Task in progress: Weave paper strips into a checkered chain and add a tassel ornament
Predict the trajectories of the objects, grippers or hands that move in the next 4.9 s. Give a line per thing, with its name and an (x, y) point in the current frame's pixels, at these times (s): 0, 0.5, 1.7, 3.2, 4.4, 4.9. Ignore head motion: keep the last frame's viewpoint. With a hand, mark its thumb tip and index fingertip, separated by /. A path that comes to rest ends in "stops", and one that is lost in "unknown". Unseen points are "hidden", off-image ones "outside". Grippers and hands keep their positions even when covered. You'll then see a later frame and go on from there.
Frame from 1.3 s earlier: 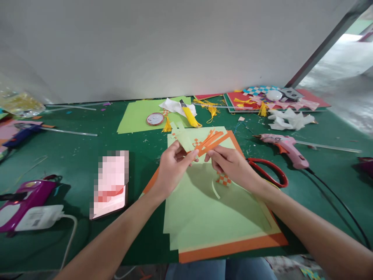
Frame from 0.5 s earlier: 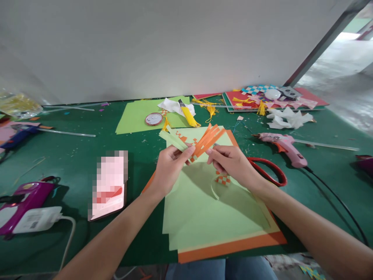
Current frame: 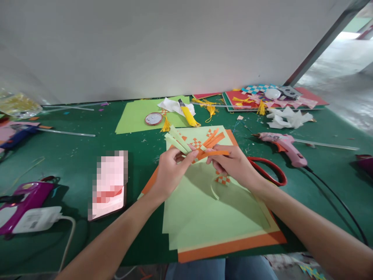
orange and light green woven paper strips: (195, 152) (193, 151) (192, 151) (194, 157) (187, 150) (190, 154)
left hand: (198, 151)/(196, 152) (199, 153)/(193, 147) (194, 148)/(193, 147) (198, 151)/(195, 154) (191, 146)/(186, 142) (197, 151)/(192, 144)
right hand: (207, 153)/(210, 165) (207, 152)/(210, 166) (210, 154)/(209, 166) (205, 158)/(205, 169) (203, 158)/(203, 173) (199, 161)/(204, 176)

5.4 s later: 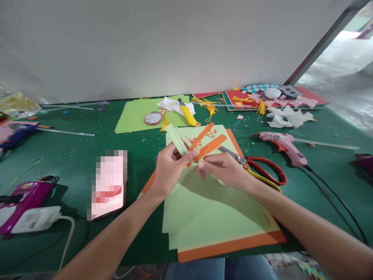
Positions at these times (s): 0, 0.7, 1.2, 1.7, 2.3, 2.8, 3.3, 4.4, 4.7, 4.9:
orange and light green woven paper strips: (190, 155) (196, 157) (198, 159) (201, 161) (205, 158) (207, 153) (198, 146) (202, 150) stops
left hand: (197, 152)/(192, 143) (201, 153)/(200, 157) (196, 150)/(193, 154) (201, 154)/(197, 163) (206, 156)/(206, 164) (203, 152)/(206, 167) (198, 147)/(199, 159) (202, 151)/(192, 155) (200, 153)/(194, 157) (203, 157)/(204, 151)
right hand: (198, 163)/(205, 179) (199, 161)/(200, 161) (201, 158)/(201, 162) (204, 154)/(205, 159) (208, 148)/(209, 158) (211, 142)/(209, 155) (210, 143)/(210, 155) (203, 156)/(206, 162) (202, 157)/(205, 163) (205, 152)/(205, 160)

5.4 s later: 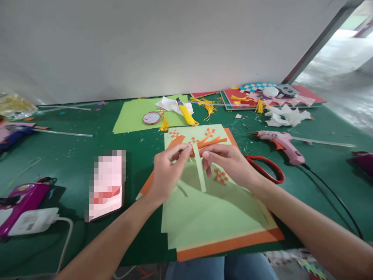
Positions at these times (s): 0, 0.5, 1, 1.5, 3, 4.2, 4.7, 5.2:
orange and light green woven paper strips: (196, 148) (196, 149) (192, 147) (193, 148) (196, 155) stops
left hand: (191, 149)/(193, 154) (192, 150)/(192, 153) (188, 144)/(190, 145) (192, 147)/(194, 148) (201, 157)/(200, 158) (199, 157)/(195, 167) (194, 153)/(194, 159) (194, 153)/(194, 160)
right hand: (202, 152)/(204, 166) (197, 162)/(200, 177) (203, 148)/(205, 155) (208, 145)/(211, 154) (205, 152)/(205, 157) (206, 158)/(203, 160) (202, 175)/(212, 181) (206, 164)/(211, 169)

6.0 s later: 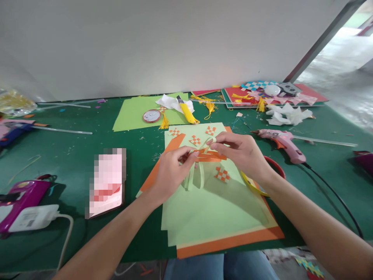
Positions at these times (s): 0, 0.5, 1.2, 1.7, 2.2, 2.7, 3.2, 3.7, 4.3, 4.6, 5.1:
orange and light green woven paper strips: (201, 155) (201, 156) (201, 156) (198, 151) (195, 145) (193, 144) (194, 144) (190, 142) stops
left hand: (199, 153)/(196, 161) (199, 153)/(196, 161) (200, 153)/(198, 159) (195, 148)/(192, 157) (191, 144)/(189, 152) (188, 142)/(187, 150) (189, 141)/(187, 152) (186, 139)/(185, 148) stops
right hand: (211, 145)/(214, 151) (211, 146)/(213, 153) (207, 149)/(212, 157) (207, 149)/(211, 164) (200, 160)/(205, 170) (206, 149)/(202, 163) (210, 147)/(202, 164) (203, 153)/(200, 170) (207, 146)/(203, 161) (208, 145)/(204, 156) (209, 145)/(206, 156)

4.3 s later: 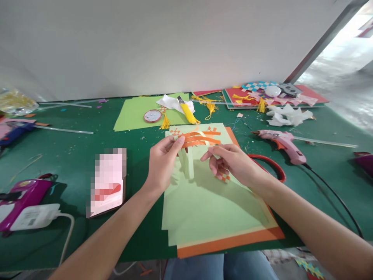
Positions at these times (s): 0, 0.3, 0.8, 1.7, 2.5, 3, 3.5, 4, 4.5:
orange and light green woven paper strips: (190, 141) (190, 141) (192, 142) (196, 146) (197, 147) (196, 146) (198, 147) stops
left hand: (185, 137)/(184, 147) (186, 138)/(185, 146) (186, 139)/(185, 147) (192, 144)/(192, 149) (194, 145)/(193, 155) (193, 143)/(192, 153) (195, 146)/(192, 157) (195, 145)/(191, 158) (196, 147)/(181, 163)
right hand: (208, 146)/(204, 161) (209, 145)/(204, 156) (210, 145)/(206, 156) (206, 152)/(202, 155) (202, 152)/(197, 174) (199, 156)/(208, 170) (197, 158)/(215, 171) (199, 156)/(202, 166) (198, 155)/(204, 166)

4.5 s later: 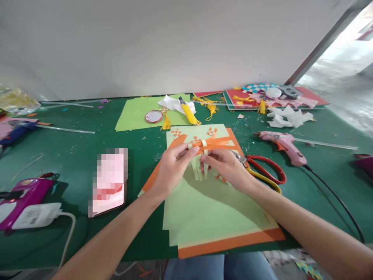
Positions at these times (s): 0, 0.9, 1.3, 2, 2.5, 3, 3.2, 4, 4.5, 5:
left hand: (198, 147)/(183, 163) (194, 144)/(187, 158) (195, 144)/(187, 159) (198, 147)/(195, 159) (198, 147)/(200, 153) (198, 151)/(200, 142) (200, 154)/(201, 140) (199, 153)/(198, 138) (197, 145)/(199, 142) (196, 146)/(191, 134)
right hand: (200, 156)/(205, 167) (206, 149)/(199, 160) (203, 151)/(200, 165) (198, 159)/(204, 170) (197, 158)/(219, 167) (200, 158)/(214, 170) (201, 156)/(216, 169) (205, 154)/(207, 152) (211, 155)/(210, 152) (211, 150)/(210, 134)

